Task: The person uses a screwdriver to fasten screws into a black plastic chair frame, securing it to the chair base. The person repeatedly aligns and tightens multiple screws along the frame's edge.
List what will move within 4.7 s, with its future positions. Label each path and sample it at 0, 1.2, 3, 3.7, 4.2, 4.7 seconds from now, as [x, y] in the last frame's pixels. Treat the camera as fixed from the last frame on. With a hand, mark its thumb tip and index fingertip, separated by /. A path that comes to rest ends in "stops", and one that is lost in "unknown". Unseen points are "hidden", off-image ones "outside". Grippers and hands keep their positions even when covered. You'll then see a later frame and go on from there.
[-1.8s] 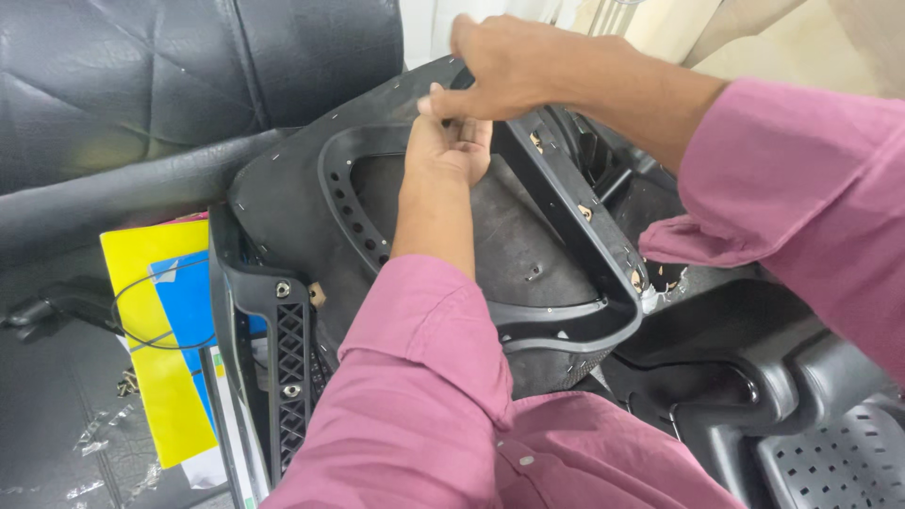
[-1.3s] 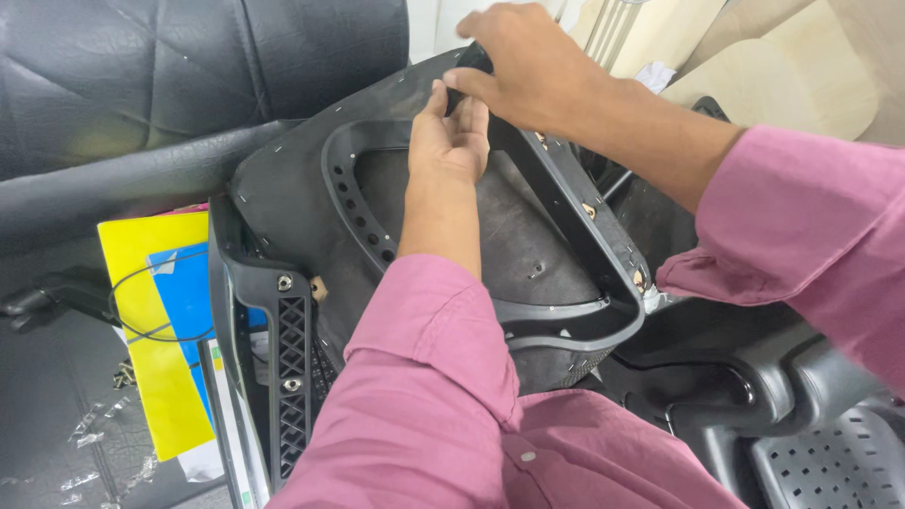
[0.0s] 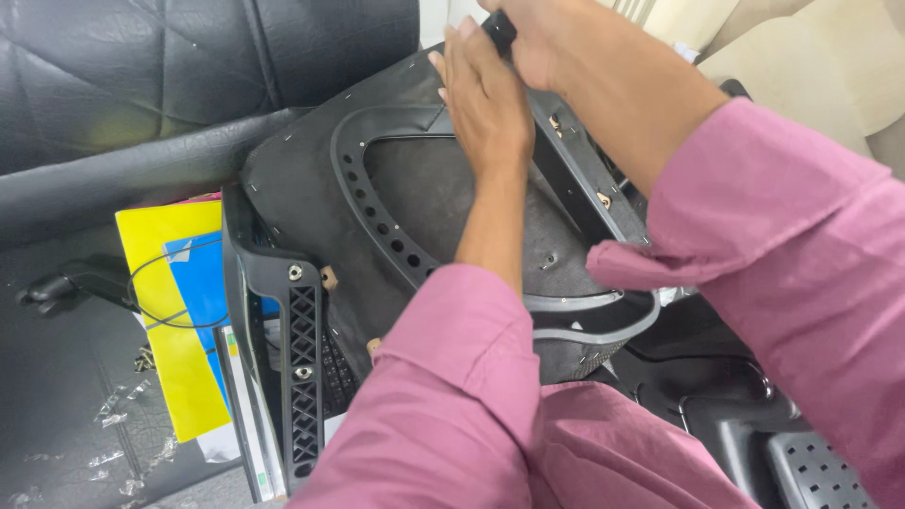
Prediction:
black-handled screwdriver: [496, 34] [519, 56] hidden [506, 56] [467, 77] [462, 75]
left hand: [486, 36]/[461, 20] [521, 84]/[489, 21] unknown
right hand: outside/[498, 10] outside/[499, 13] outside/[475, 18] outside outside outside

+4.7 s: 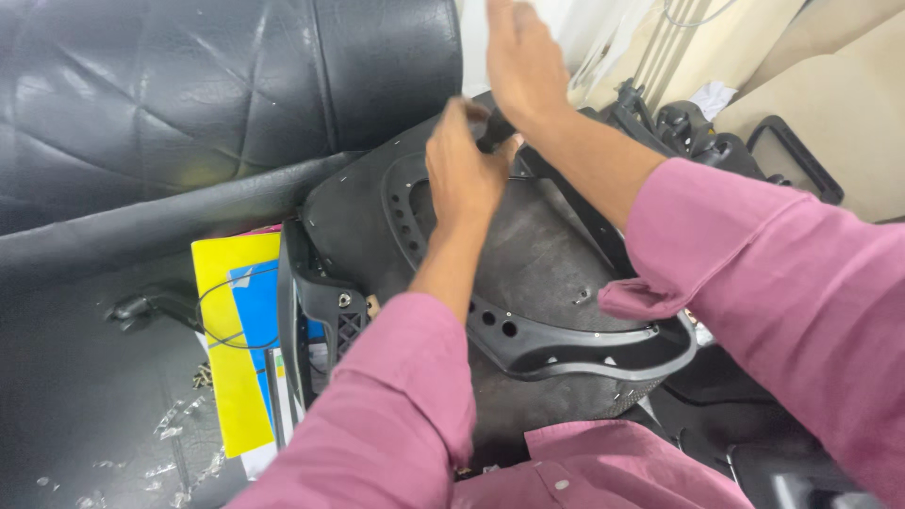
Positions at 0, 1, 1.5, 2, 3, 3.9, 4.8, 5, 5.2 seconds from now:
black-handled screwdriver: [495, 130] [513, 131] [480, 120] [441, 138] [425, 139] [432, 107] [418, 114] [425, 113] [430, 124]
black plastic chair frame with round holes: [417, 254] [417, 254] [432, 270] [428, 273] [429, 275] [439, 274] stops
left hand: [517, 137]/[482, 108] [546, 186]/[495, 140] [414, 225]/[380, 214] [415, 232]/[397, 222] [417, 232]/[389, 209] [449, 134]/[437, 103] [414, 119]/[420, 102] [446, 132]/[439, 110] [423, 157]/[384, 120]
right hand: outside/[496, 25] [482, 62]/[525, 101] [478, 126]/[489, 107] [436, 136]/[448, 116] [402, 113]/[442, 119] [421, 89]/[466, 103] [424, 87]/[417, 77] [422, 74]/[433, 93] [411, 69]/[461, 124]

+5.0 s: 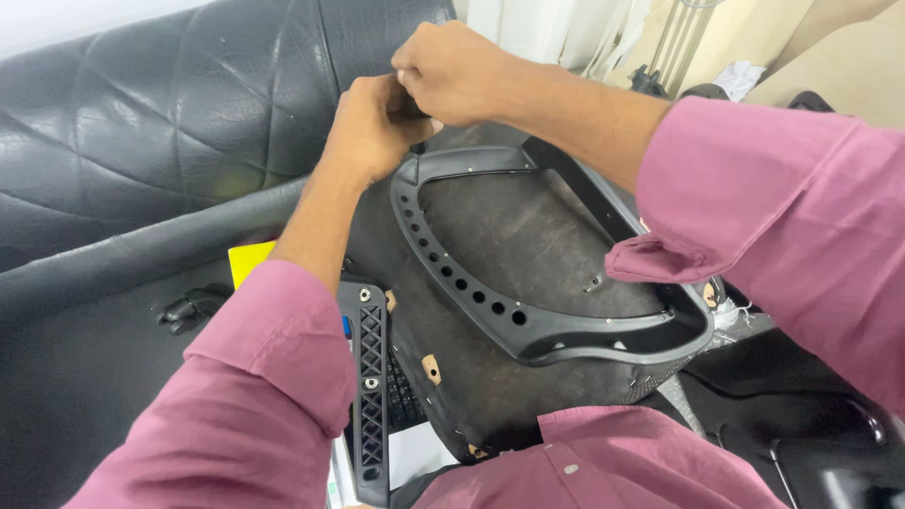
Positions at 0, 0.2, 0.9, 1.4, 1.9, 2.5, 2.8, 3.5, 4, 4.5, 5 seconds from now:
black-handled screwdriver: [412, 110] [415, 120] [417, 118] [403, 130] [424, 104] [416, 109] [419, 94] [412, 98] [409, 119] [469, 112] [595, 260]
left hand: [433, 126]/[424, 106] [417, 153]/[378, 123] [406, 225]/[391, 210] [405, 175]/[383, 143] [442, 136]/[425, 103] [445, 132]/[425, 114] [448, 123]/[438, 86] [437, 124]/[413, 96] [444, 145]/[422, 126] [454, 127]/[431, 100] [459, 264]/[425, 274]
right hand: [403, 74]/[417, 90] [391, 69]/[445, 116] [381, 73]/[422, 77] [384, 106]/[362, 66] [413, 109]/[443, 90] [390, 67]/[432, 88] [406, 87]/[404, 63] [377, 22]/[377, 57] [387, 56]/[404, 85] [463, 72]/[472, 95] [575, 256]/[568, 251]

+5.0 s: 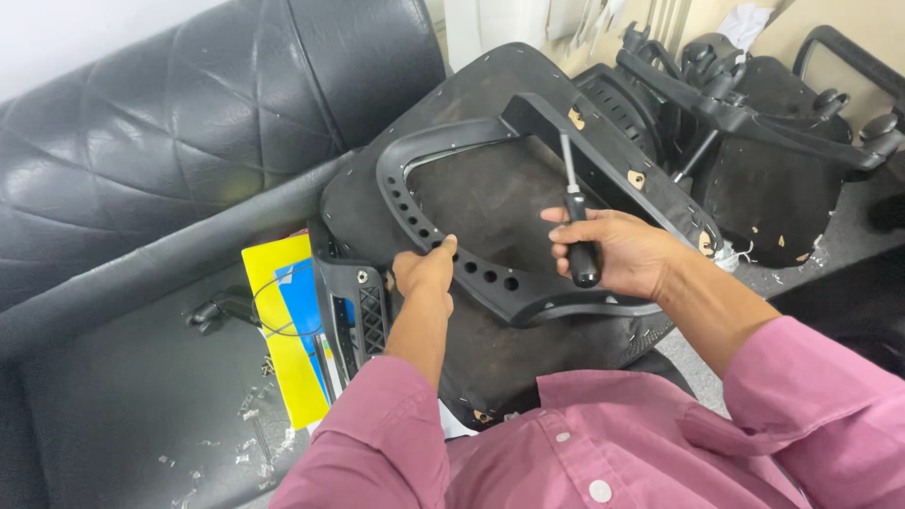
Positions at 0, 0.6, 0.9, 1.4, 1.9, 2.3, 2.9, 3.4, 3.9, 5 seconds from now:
black-handled screwdriver: [578, 226] [593, 211] [619, 197] [682, 280] [715, 265] [711, 267] [709, 268] [699, 264] [718, 232] [704, 263]
black plastic chair frame with round holes: [445, 246] [431, 251] [430, 249] [434, 251] [433, 257] [431, 254] [429, 255] [432, 254] [429, 257] [425, 258]
left hand: [449, 241]/[418, 253] [490, 260]/[464, 231] [560, 277]/[573, 265] [567, 279]/[579, 279] [590, 276]/[588, 280] [592, 272]/[578, 272] [590, 264]/[576, 272] [587, 269]/[572, 270] [582, 277]/[589, 276] [574, 273]/[563, 270]
right hand: [557, 223]/[551, 219] [586, 227]/[597, 240] [608, 224]/[622, 239] [641, 287]/[661, 322] [652, 285]/[681, 292] [651, 284]/[679, 291] [651, 284]/[677, 292] [658, 284]/[678, 301] [710, 228]/[768, 208] [707, 186]/[716, 190]

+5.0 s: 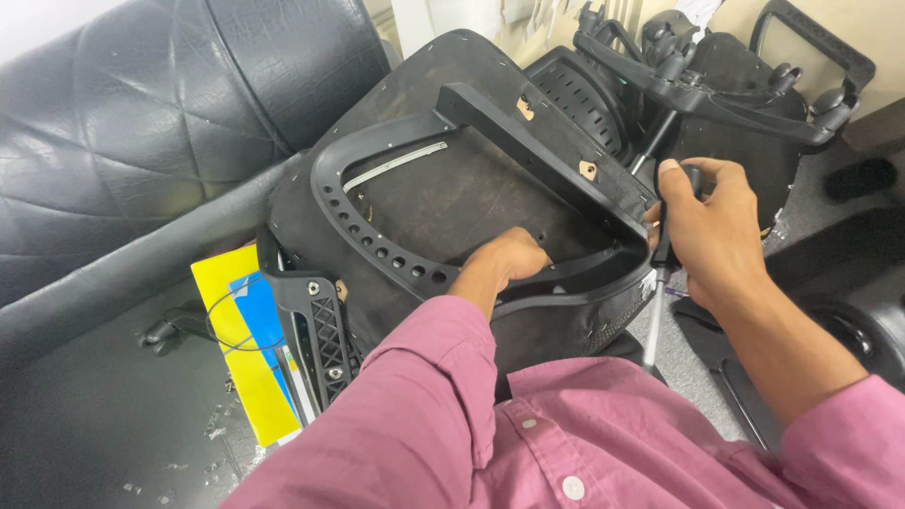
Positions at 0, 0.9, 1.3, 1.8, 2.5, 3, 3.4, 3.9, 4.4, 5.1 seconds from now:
black-handled screwdriver: [665, 247] [564, 241] [552, 249] [550, 245] [551, 245] [554, 250] [550, 246] [549, 246] [703, 288] [672, 299]
left hand: [543, 261]/[534, 257] [536, 215]/[529, 234] [530, 207]/[523, 231] [531, 209]/[530, 235] [534, 212]/[538, 240] [534, 211]/[536, 241] [533, 210]/[540, 243] [533, 224]/[542, 254] [555, 281]/[550, 277] [551, 263]/[557, 261]
right hand: [663, 167]/[674, 169] [564, 270]/[567, 255] [553, 276]/[551, 262] [544, 272]/[547, 256] [546, 274]/[556, 256] [550, 274]/[549, 261] [552, 272]/[555, 257] [548, 274]/[549, 262] [636, 230]/[668, 246] [626, 268]/[646, 278]

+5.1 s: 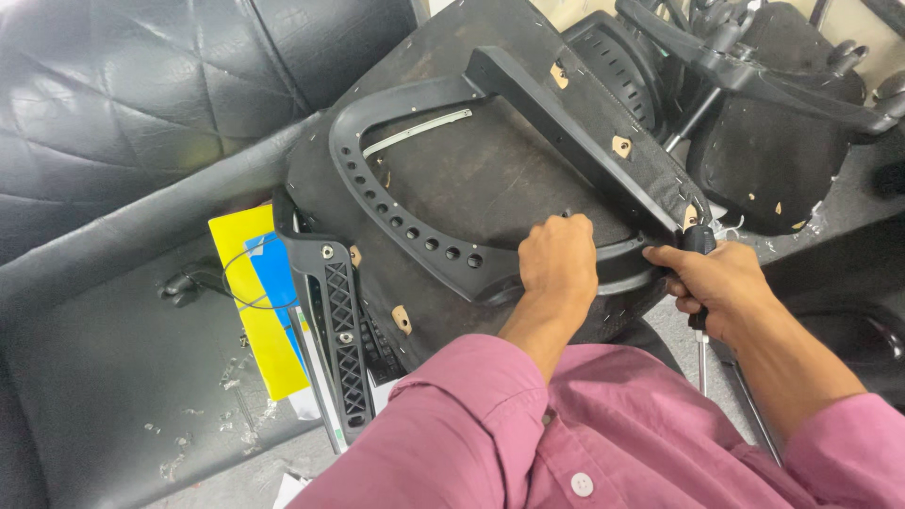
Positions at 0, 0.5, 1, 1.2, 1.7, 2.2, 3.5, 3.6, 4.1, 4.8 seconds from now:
black-handled screwdriver: [699, 290] [697, 290] [697, 291] [696, 293] [697, 294] [700, 292] [446, 194] [444, 195] [447, 204] [464, 198]
black plastic chair frame with round holes: [404, 229] [404, 232] [404, 229] [403, 229] [402, 228] [389, 212] [390, 223] stops
left hand: [574, 244]/[580, 243] [575, 269]/[574, 246] [579, 262]/[571, 240] [577, 262]/[572, 242] [585, 254]/[588, 239] [553, 190]/[541, 183] [426, 241]/[406, 257] [427, 241]/[403, 257] [418, 239]/[365, 245] [457, 251]/[467, 240]
right hand: [652, 254]/[673, 267] [650, 255]/[670, 269] [649, 253]/[670, 268] [650, 254]/[670, 269] [650, 253]/[668, 269] [652, 250]/[674, 263] [436, 198]/[448, 146] [432, 202]/[443, 149] [436, 212]/[445, 160] [451, 203]/[462, 146]

